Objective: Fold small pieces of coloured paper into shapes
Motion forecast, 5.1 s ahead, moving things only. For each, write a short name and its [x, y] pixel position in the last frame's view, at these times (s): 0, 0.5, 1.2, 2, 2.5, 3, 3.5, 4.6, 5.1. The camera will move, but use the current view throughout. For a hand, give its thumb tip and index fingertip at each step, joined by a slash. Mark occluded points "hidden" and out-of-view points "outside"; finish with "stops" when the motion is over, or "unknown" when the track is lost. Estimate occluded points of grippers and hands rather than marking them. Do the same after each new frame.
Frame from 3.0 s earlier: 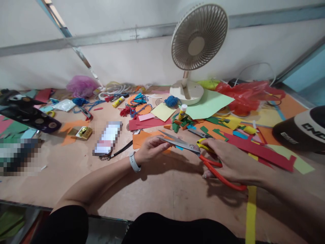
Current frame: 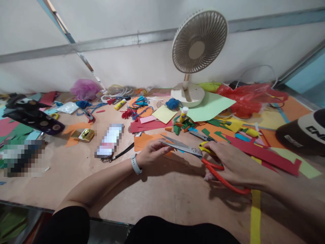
scissors with red and yellow handles: [204, 155] [205, 156] [205, 156] [206, 156] [216, 145] [223, 127] [228, 130] stops
small orange paper piece: [172, 149] [172, 149] [173, 149] [173, 150] [173, 146] [176, 151] [182, 166] [182, 154] [181, 149]
orange paper rectangle: [150, 140] [150, 140] [150, 140] [150, 140] [150, 140] [150, 140] [150, 140] [150, 140] [157, 150]
left hand: [171, 148]/[174, 150] [171, 149]/[174, 150] [172, 150]/[175, 151] [172, 151]/[175, 152] [174, 151]/[176, 154] [169, 155]/[176, 150] [175, 166]/[185, 162] [178, 160]/[169, 171] [171, 175]/[171, 144]
right hand: [202, 174]/[205, 155] [202, 171]/[206, 157] [203, 176]/[206, 157] [202, 169]/[212, 163] [208, 154]/[215, 144] [219, 131]/[233, 131] [194, 162]/[193, 154] [184, 159]/[191, 166] [179, 157]/[175, 145]

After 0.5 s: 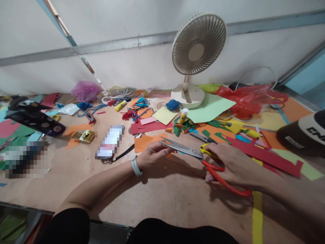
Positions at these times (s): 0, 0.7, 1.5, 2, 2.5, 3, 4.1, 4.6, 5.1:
scissors with red and yellow handles: [205, 157] [206, 158] [206, 157] [217, 146] [224, 128] [228, 131] stops
small orange paper piece: [173, 150] [173, 151] [173, 151] [174, 148] [177, 153] [182, 168] [183, 156] [182, 151] [181, 147]
orange paper rectangle: [150, 142] [150, 142] [150, 142] [150, 142] [150, 142] [150, 142] [150, 142] [157, 152] [160, 170]
left hand: [171, 150]/[175, 151] [172, 151]/[176, 153] [173, 152]/[176, 154] [175, 152]/[176, 155] [170, 156]/[177, 152] [176, 168]/[185, 164] [178, 161]/[169, 173] [172, 176]/[171, 145] [178, 208]/[180, 166]
right hand: [203, 173]/[207, 159] [203, 178]/[207, 158] [202, 171]/[213, 164] [208, 155]/[216, 145] [220, 133]/[234, 133] [195, 163]/[194, 155] [184, 160]/[191, 167] [180, 158]/[175, 146] [178, 175]/[169, 154]

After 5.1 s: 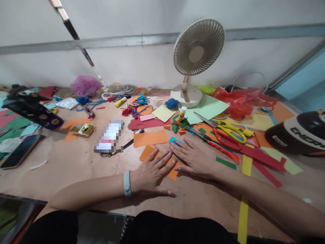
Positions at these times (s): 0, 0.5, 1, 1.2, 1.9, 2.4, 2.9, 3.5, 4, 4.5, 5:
red paper rectangle: [144, 123] [144, 123] [144, 123] [144, 123] [144, 123] [144, 123] [144, 123] [144, 123] [144, 123] [144, 123] [132, 99]
left hand: [174, 199]/[177, 160] [173, 186]/[177, 155] unknown
right hand: [175, 168]/[167, 149] [180, 146]/[177, 132] [210, 138]/[203, 128] [209, 133]/[200, 129] [195, 125]/[195, 120] [180, 163]/[174, 152] [177, 180]/[166, 161] [178, 172]/[167, 161] [178, 172]/[169, 161] [177, 171]/[168, 160] [175, 177]/[165, 161]

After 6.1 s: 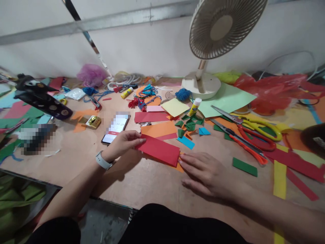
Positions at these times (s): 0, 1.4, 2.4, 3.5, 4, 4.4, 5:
orange paper rectangle: [179, 165] [156, 172] [140, 156] [136, 151] stops
red paper rectangle: [159, 150] [169, 152] [183, 164] [187, 165] stops
red paper rectangle: hidden [179, 162] [173, 167] [192, 160] stops
left hand: [145, 140]/[142, 142] [154, 139]/[154, 138] [150, 159]/[155, 139] [176, 193]/[186, 162] [176, 194]/[187, 163] unknown
right hand: [185, 182]/[178, 164] [192, 198]/[185, 173] [198, 168]/[196, 157] [197, 136]/[195, 122] [195, 135]/[192, 122] [197, 134]/[195, 122] [193, 134]/[189, 126]

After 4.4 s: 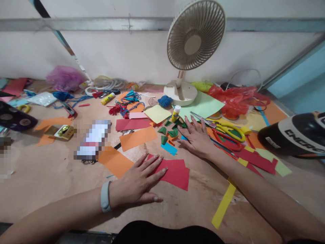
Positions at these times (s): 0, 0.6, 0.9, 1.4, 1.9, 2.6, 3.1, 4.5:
red paper rectangle: [170, 172] [170, 172] [170, 172] [170, 172] [170, 172] [169, 168] [168, 166] [162, 163]
right hand: [178, 139]/[176, 127] [174, 139]/[171, 131] [175, 139]/[175, 135] [175, 135]/[171, 129] [170, 142]/[164, 138] [179, 182]/[173, 171] [184, 173]/[176, 171] [178, 165]/[183, 169]

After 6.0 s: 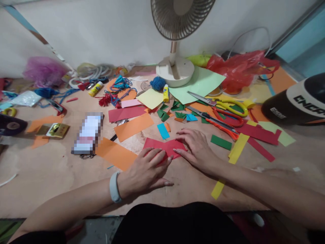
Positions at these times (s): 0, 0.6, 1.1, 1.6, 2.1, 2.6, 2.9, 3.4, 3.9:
red paper rectangle: [172, 148] [172, 149] [171, 150] [170, 151] [163, 152] [165, 160] [172, 156] [166, 154] [162, 156]
left hand: [173, 188]/[172, 159] [170, 190]/[169, 161] [164, 185]/[168, 158] [163, 170]/[164, 156] [164, 170]/[165, 174] [161, 157]/[164, 138] [159, 163]/[163, 152] [158, 162]/[161, 151] [158, 161]/[160, 152]
right hand: [176, 149]/[176, 139] [176, 148]/[177, 131] [179, 147]/[176, 144] [176, 150]/[175, 145] [174, 177]/[170, 173] [175, 143]/[174, 134] [177, 140]/[176, 133] [178, 156]/[168, 154] [173, 164]/[166, 163]

